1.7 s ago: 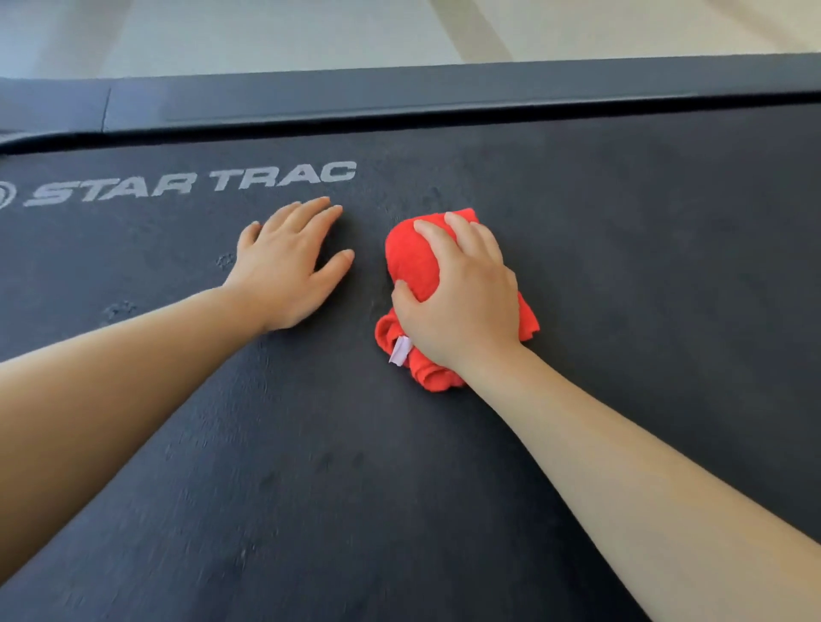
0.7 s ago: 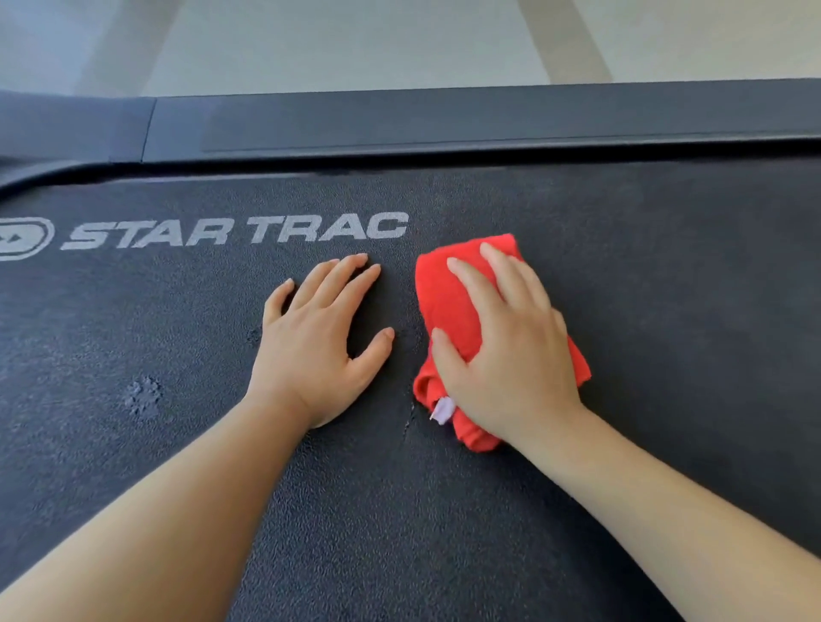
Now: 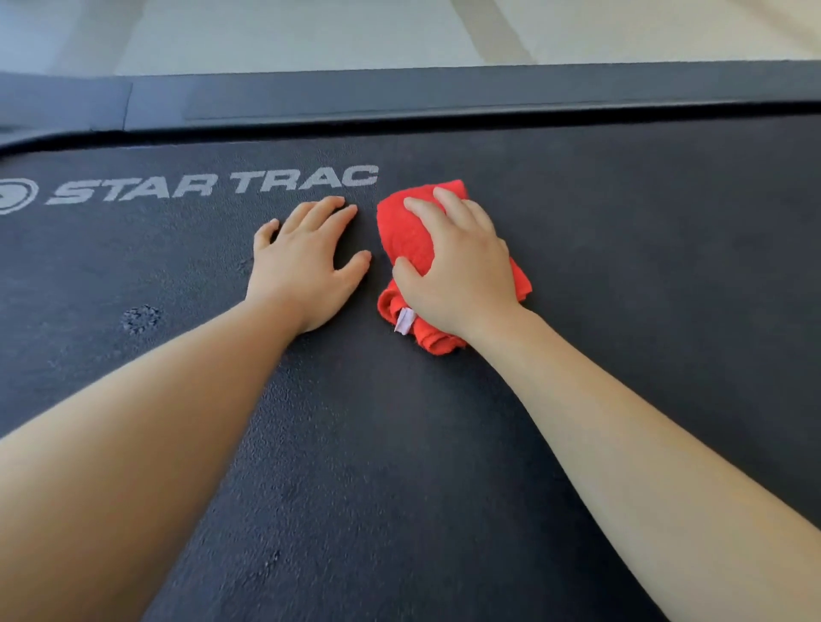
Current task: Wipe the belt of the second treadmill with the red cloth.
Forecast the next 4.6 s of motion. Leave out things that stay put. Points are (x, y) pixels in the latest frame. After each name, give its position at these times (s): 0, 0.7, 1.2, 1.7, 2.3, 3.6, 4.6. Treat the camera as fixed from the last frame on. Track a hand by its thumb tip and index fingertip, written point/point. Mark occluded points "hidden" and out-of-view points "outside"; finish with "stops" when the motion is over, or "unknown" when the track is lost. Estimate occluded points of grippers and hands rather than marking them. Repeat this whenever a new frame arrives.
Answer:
red cloth: (443, 264) (411, 470) (404, 607) (369, 318) (358, 168) (277, 368) (213, 508)
left hand: (364, 249)/(353, 204) (235, 494)/(251, 409) (235, 499)/(248, 406) (259, 272)/(250, 223) (247, 244)/(232, 205) (117, 420)/(133, 353) (77, 459)/(104, 369)
right hand: (402, 253)/(411, 194) (350, 462)/(362, 376) (328, 605)/(338, 490) (319, 301)/(337, 238) (314, 151)/(330, 108) (213, 355)/(243, 285) (143, 493)/(171, 395)

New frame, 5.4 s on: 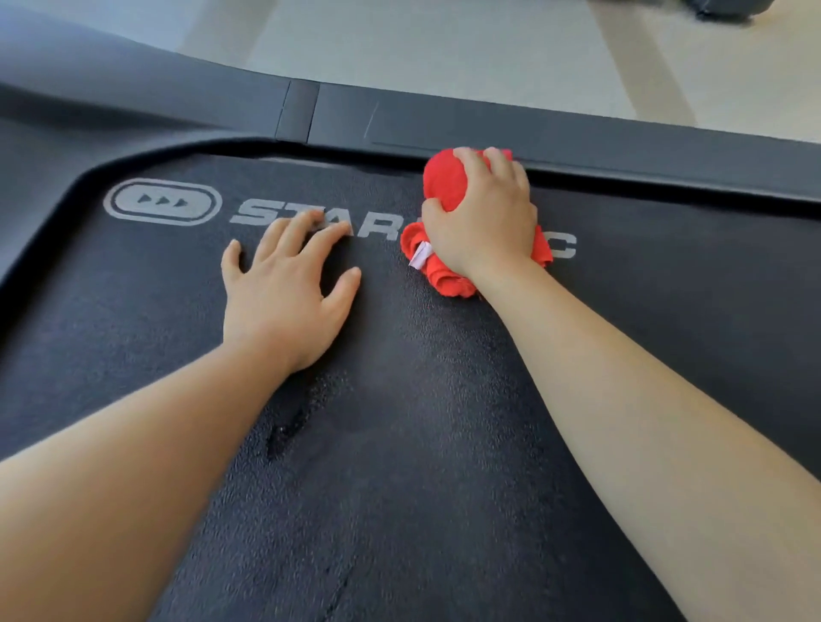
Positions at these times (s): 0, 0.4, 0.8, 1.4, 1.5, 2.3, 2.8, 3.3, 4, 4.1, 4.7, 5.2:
red cloth: (471, 222) (461, 273) (380, 520) (327, 328) (326, 332) (378, 270) (381, 250) (296, 389) (262, 279) (266, 299) (274, 195) (258, 375)
left hand: (352, 267)/(345, 224) (350, 262)/(343, 219) (261, 401)/(277, 339) (204, 355)/(213, 288) (207, 348)/(212, 285) (251, 289)/(256, 236) (248, 287)/(257, 234) (132, 309)/(133, 250) (134, 308)/(122, 247) (131, 309)/(122, 246) (135, 304)/(129, 243) (132, 307)/(133, 255)
right hand: (432, 193)/(458, 147) (414, 252)/(438, 192) (308, 512)/(334, 407) (265, 307)/(299, 240) (266, 314)/(300, 244) (331, 243)/(358, 189) (334, 233)/(359, 173) (234, 372)/(256, 293) (208, 263)/(237, 196) (213, 281)/(243, 212) (218, 170)/(246, 122) (196, 367)/(215, 287)

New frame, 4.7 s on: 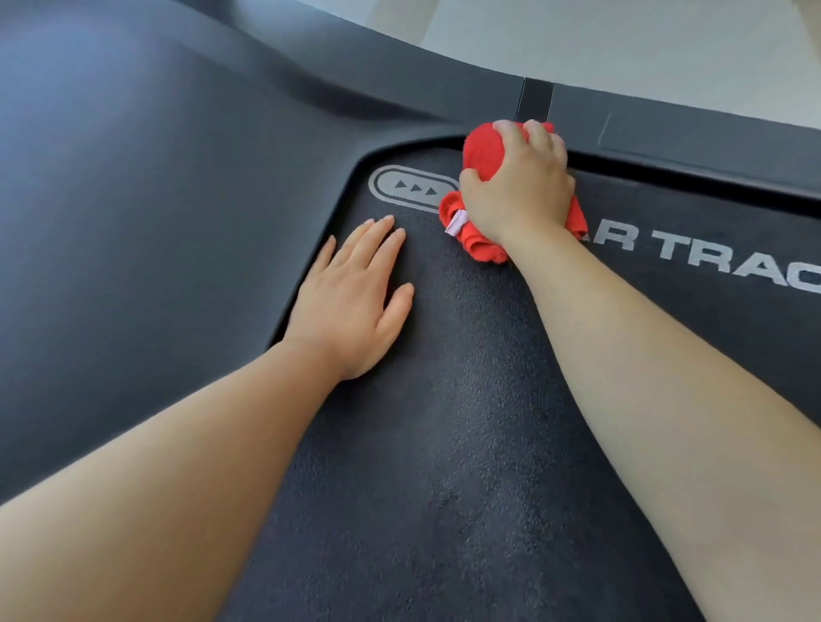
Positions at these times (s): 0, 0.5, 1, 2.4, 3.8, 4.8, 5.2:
red cloth: (508, 192) (518, 362) (423, 214) (380, 522) outside outside outside
left hand: (407, 280)/(398, 225) (406, 282)/(401, 235) (296, 275)/(303, 226) (274, 362)/(289, 308) (274, 617)/(315, 513) outside outside
right hand: (471, 166)/(497, 121) (469, 346)/(490, 276) (379, 193)/(401, 143) (315, 530)/(334, 431) outside/(397, 583) outside outside

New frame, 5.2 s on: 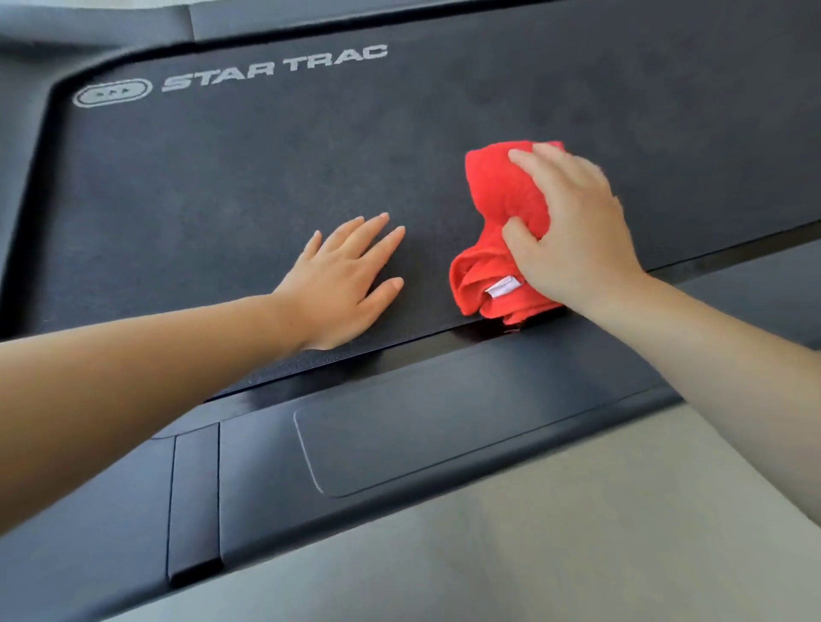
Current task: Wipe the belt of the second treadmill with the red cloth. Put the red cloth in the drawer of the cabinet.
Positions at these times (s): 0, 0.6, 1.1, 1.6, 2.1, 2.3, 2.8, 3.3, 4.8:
red cloth: (518, 231) (530, 257) (666, 265) outside outside outside hidden hidden hidden
left hand: (398, 278)/(399, 223) (428, 243)/(420, 198) (511, 247)/(518, 202) outside outside outside unknown
right hand: (515, 214)/(516, 152) (481, 276)/(488, 201) (642, 265)/(654, 186) outside outside outside unknown

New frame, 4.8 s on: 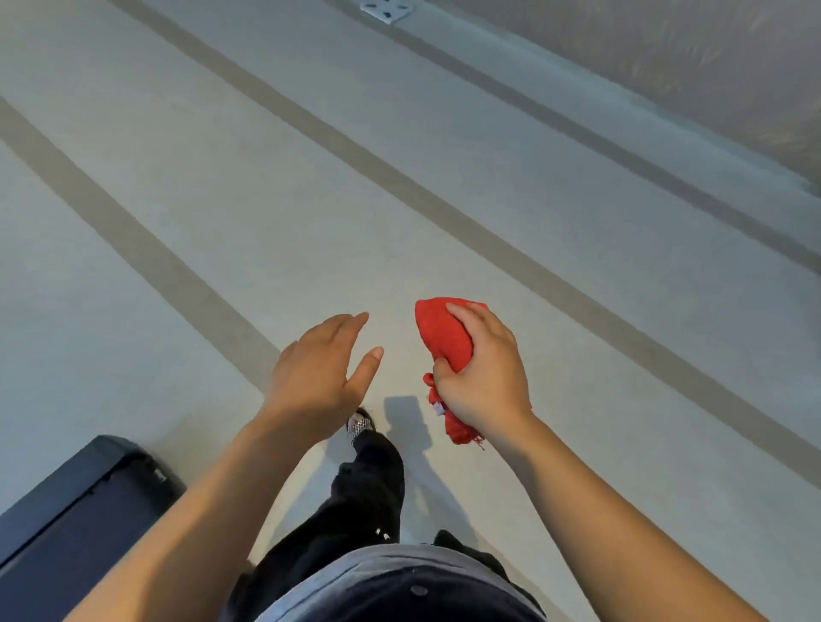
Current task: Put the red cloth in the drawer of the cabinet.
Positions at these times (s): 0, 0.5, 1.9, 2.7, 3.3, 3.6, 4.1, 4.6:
red cloth: (454, 364) (393, 93) outside outside outside outside outside outside
left hand: (377, 345)/(367, 306) (337, 73)/(331, 66) outside outside outside outside outside outside
right hand: (440, 358)/(448, 302) (384, 87)/(391, 52) outside outside outside outside outside outside

